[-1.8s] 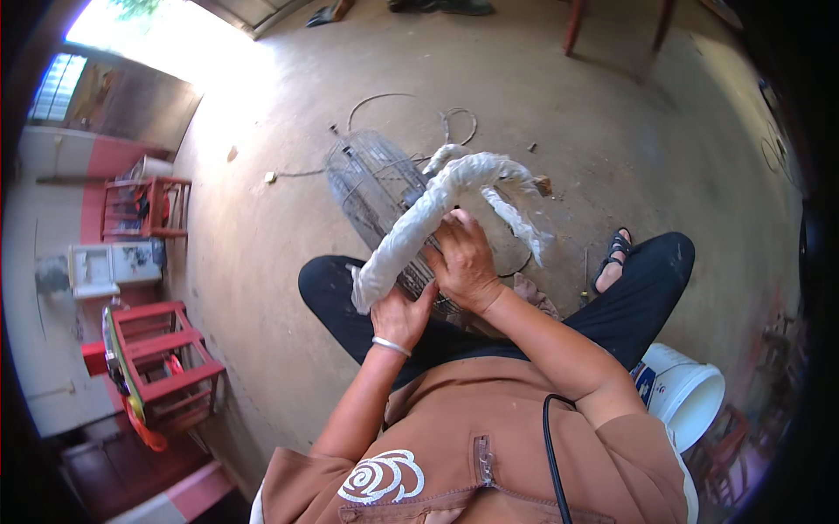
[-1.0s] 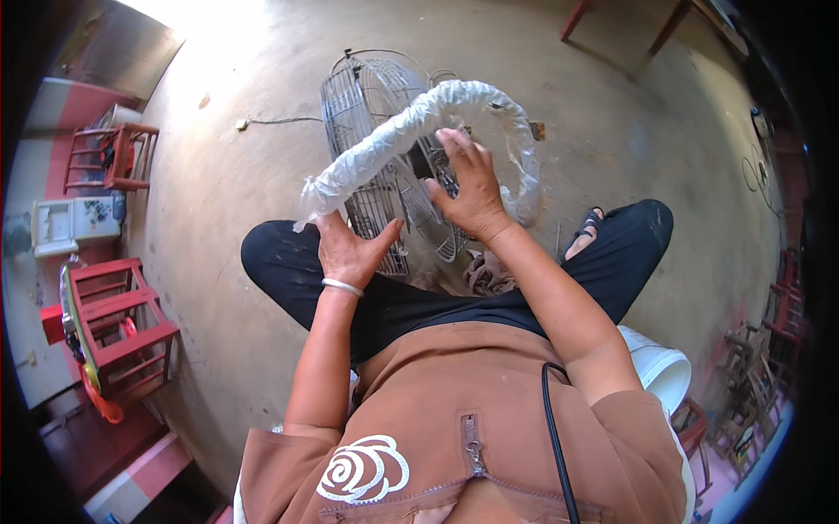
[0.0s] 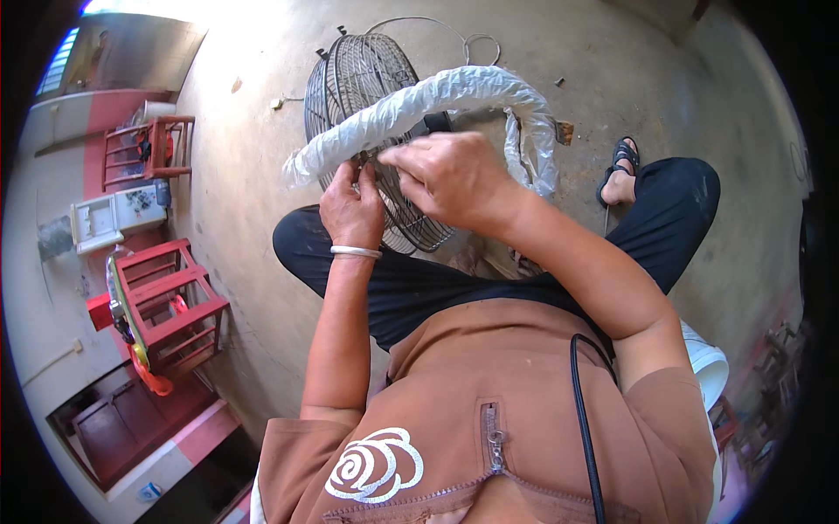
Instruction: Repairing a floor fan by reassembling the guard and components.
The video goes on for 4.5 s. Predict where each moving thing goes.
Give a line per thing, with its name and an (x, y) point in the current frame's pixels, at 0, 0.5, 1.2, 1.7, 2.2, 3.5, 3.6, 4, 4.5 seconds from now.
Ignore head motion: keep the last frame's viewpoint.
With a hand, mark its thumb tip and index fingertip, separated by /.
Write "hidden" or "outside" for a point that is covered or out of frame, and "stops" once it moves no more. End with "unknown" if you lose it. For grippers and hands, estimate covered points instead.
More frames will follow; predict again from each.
wire-caged fan head: (374, 141) (362, 149) (363, 149) (343, 153) (357, 152) (332, 135) (334, 135) (359, 141) (346, 136)
plastic-wrapped tubular fan stand: (485, 85) (482, 78) (419, 107) (393, 92) (430, 106) (433, 126) (445, 130) (461, 109) (511, 106)
left hand: (369, 165)/(365, 167) (342, 163)/(341, 168) (341, 163)/(343, 163) (313, 149)/(322, 147) (326, 136)/(339, 145) (329, 156)/(336, 158) (333, 155)/(340, 156) (359, 159)/(361, 150) (337, 154)/(333, 144)
right hand: (407, 179)/(394, 153) (388, 122)/(397, 98) (378, 122)/(397, 105) (341, 108)/(371, 95) (373, 112)/(400, 106) (393, 124)/(432, 144) (414, 113)/(444, 141) (387, 126)/(415, 110) (470, 118)/(477, 97)

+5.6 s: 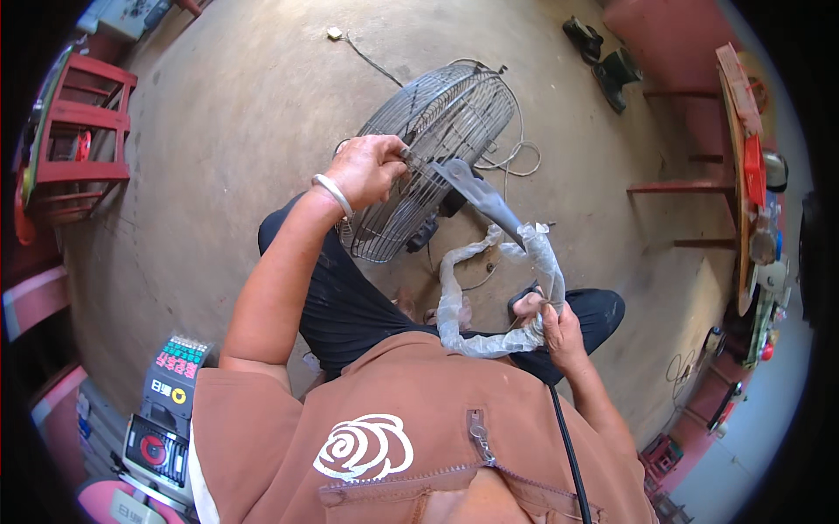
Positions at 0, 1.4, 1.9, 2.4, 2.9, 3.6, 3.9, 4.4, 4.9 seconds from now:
wire-caged fan head: (426, 160) (415, 180) (411, 168) (418, 149) (395, 140) (463, 152) (461, 148) (438, 144) (484, 151)
plastic-wrapped tubular fan stand: (551, 282) (535, 256) (506, 217) (352, 293) (347, 369) (502, 301) (475, 325) (483, 357) (544, 276)
black plastic clamp knob: hidden hidden (335, 141) (300, 141) (327, 155) (372, 181) (359, 189) (381, 190) (403, 192)
short metal bolt: (553, 224) (553, 224) (553, 224) (553, 224) (553, 224) (553, 224) (553, 224) (555, 213) (558, 195)
left hand: (400, 170)/(405, 162) (409, 160)/(400, 159) (378, 117)/(374, 124) (329, 108)/(331, 116) (305, 122)/(304, 115) (416, 149)/(411, 158) (398, 158)/(384, 169) (388, 164)/(371, 162) (455, 165)/(445, 171)
right hand: (544, 303)/(538, 303) (531, 278)/(530, 275) (523, 229)/(498, 232) (511, 269)/(509, 272) (472, 269)/(478, 265) (549, 247)/(543, 247) (544, 241)/(537, 247) (536, 221)/(535, 230) (559, 187)/(551, 191)

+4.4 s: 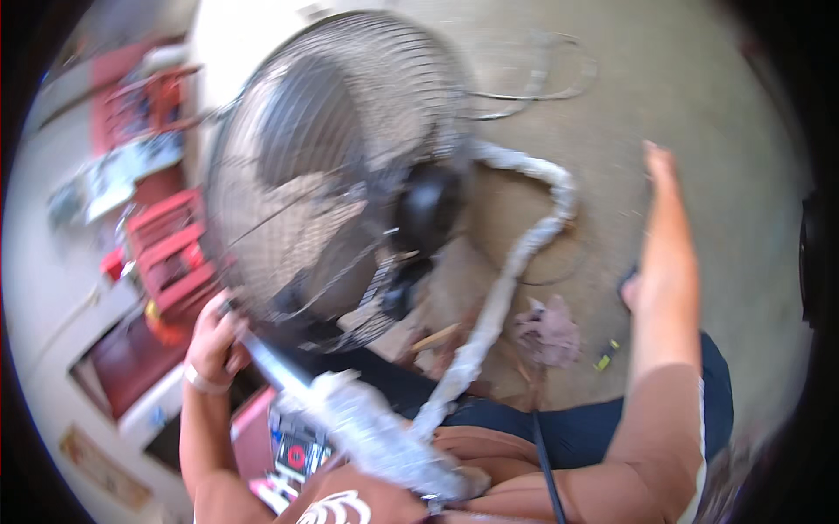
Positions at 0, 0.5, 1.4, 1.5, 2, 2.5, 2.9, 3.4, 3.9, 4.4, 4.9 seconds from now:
wire-caged fan head: (343, 183) (288, 247) (304, 250) (301, 257) (290, 284) (305, 283) (319, 280) (323, 276) (338, 272) (324, 278) (343, 248)
plastic-wrapped tubular fan stand: (426, 472) (477, 417) (459, 463) (450, 461) (430, 475) (461, 458) (518, 451) (503, 459) (480, 481) (451, 487) (488, 478)
black plastic clamp knob: (251, 335) (259, 335) (287, 274) (275, 273) (266, 290) (276, 272) (266, 300) (304, 307) (325, 307) (349, 307) (375, 306)
short metal bolt: (628, 160) (556, 177) (287, 312) (281, 309) (273, 310) (266, 260) (284, 244) (271, 271) (336, 241) (323, 211) (296, 126)
left hand: (237, 315)/(245, 301) (266, 297)/(288, 285) (293, 254)/(294, 244) (280, 249)/(278, 248) (264, 273)/(276, 261) (263, 253)/(290, 241) (281, 279)/(290, 271) (315, 284)/(330, 268) (380, 334)/(389, 315) (373, 365)/(345, 311) (367, 298)/(382, 272)
right hand: (641, 141)/(647, 153) (559, 151)/(550, 162) (315, 322)/(313, 312) (310, 317)/(310, 311) (296, 317)/(300, 311) (287, 288)/(288, 272) (311, 267)/(325, 234) (305, 289)/(313, 265) (363, 268)/(382, 246) (345, 226)/(382, 245) (302, 171)/(311, 149)

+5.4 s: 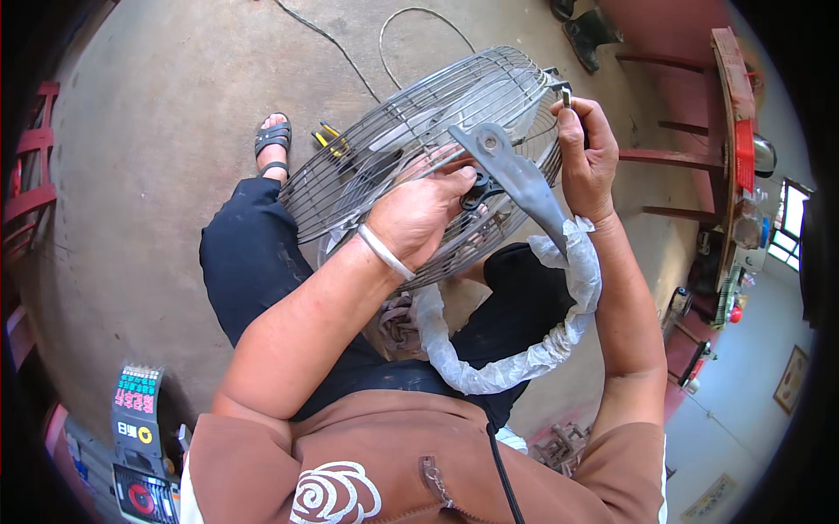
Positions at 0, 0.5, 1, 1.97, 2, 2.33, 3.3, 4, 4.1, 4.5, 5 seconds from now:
plastic-wrapped tubular fan stand: (579, 314) (573, 318) (579, 336) (569, 332) (571, 331) (564, 334) (557, 340) stops
black plastic clamp knob: (480, 190) (470, 173) (489, 226) (429, 205) (431, 202) (435, 205) (443, 212) (448, 216) (447, 216) (447, 220) (438, 209)
short metal bolt: (566, 97) (514, 118) (513, 142) hidden hidden hidden hidden hidden hidden hidden hidden
left hand: (477, 170)/(488, 149) (461, 158)/(465, 138) (481, 209)/(498, 190) (470, 248)/(459, 199) (468, 244)/(460, 201) (469, 243)/(472, 211) (470, 242)/(468, 221) (473, 252)/(470, 223) (474, 252)/(473, 223) (476, 258)/(476, 231) (467, 242)/(465, 214)
right hand: (561, 112)/(556, 110) (531, 127)/(531, 115) (529, 151)/(528, 138) (505, 166)/(492, 161) (505, 168)/(492, 162) (510, 169)/(505, 167) (514, 178)/(494, 178) (511, 195)/(500, 187) (511, 193)/(499, 185) (509, 198)/(495, 191) (514, 190)/(486, 180)

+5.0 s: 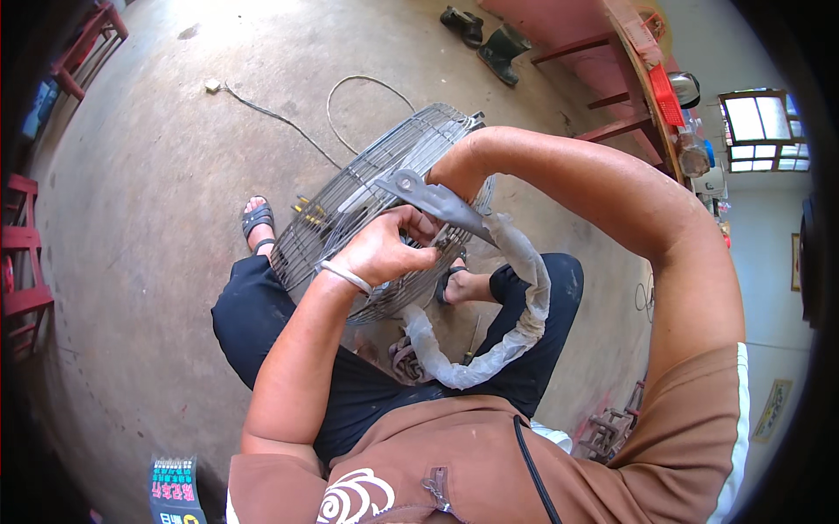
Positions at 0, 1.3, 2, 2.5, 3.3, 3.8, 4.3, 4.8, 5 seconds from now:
plastic-wrapped tubular fan stand: (535, 312) (539, 305) (539, 300) (542, 272) (538, 284) stops
black plastic clamp knob: (409, 238) hidden hidden hidden hidden hidden hidden (388, 235) (399, 232)
dark round rubber spacer: hidden hidden hidden (499, 286) (456, 239) (444, 237) (443, 227) (434, 221) (439, 222)
left hand: (437, 255)/(430, 237) (440, 241)/(436, 223) (437, 249)/(443, 237) (430, 238)/(434, 232) (430, 236)/(433, 234) (425, 239)/(428, 234) (429, 230)/(426, 232) (423, 214)/(424, 221) (414, 179)/(424, 212)
right hand: (464, 208)/(441, 208) (436, 215)/(429, 216) (461, 157)/(447, 153) (523, 283)/(489, 271) (452, 253)/(466, 226) (445, 251)/(453, 225) (440, 248)/(456, 220) (447, 272)/(460, 255) (436, 268)/(446, 252)

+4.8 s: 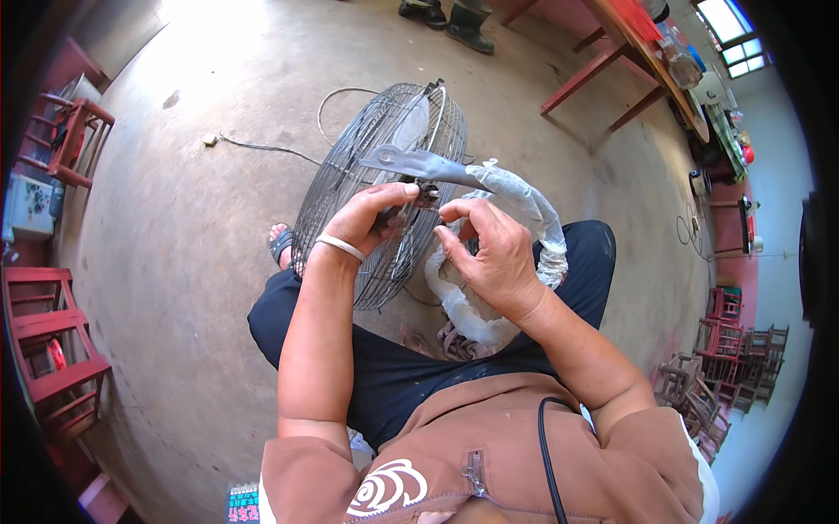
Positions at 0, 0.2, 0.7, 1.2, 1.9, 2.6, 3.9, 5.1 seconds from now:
wire-caged fan head: (380, 190) (382, 194) (371, 202) (385, 181) (357, 168) (277, 188) (258, 194) (383, 178)
plastic-wrapped tubular fan stand: (548, 229) (547, 225) (541, 223) (542, 260) (454, 373) (248, 457) (405, 278) (503, 272)
black plastic clamp knob: (387, 219) (395, 212) (392, 222) (557, 181) (448, 248) (435, 283) hidden (489, 173)
dark round rubber spacer: (426, 194) (429, 193) (412, 190) (396, 187) (293, 235) (160, 227) hidden hidden
left hand: (412, 189)/(418, 197) (392, 161)/(414, 188) (376, 151)/(421, 190) (402, 200)/(398, 191) (296, 240)/(283, 228) (154, 210)/(160, 200) (162, 225)/(173, 204) (422, 195)/(411, 192)
right hand: (445, 236)/(451, 215) (432, 234)/(434, 216) (409, 232)/(410, 221) (579, 185)/(566, 182) (462, 238)/(453, 249) (434, 266)/(430, 279) (415, 202)/(419, 207) (495, 166)/(489, 153)

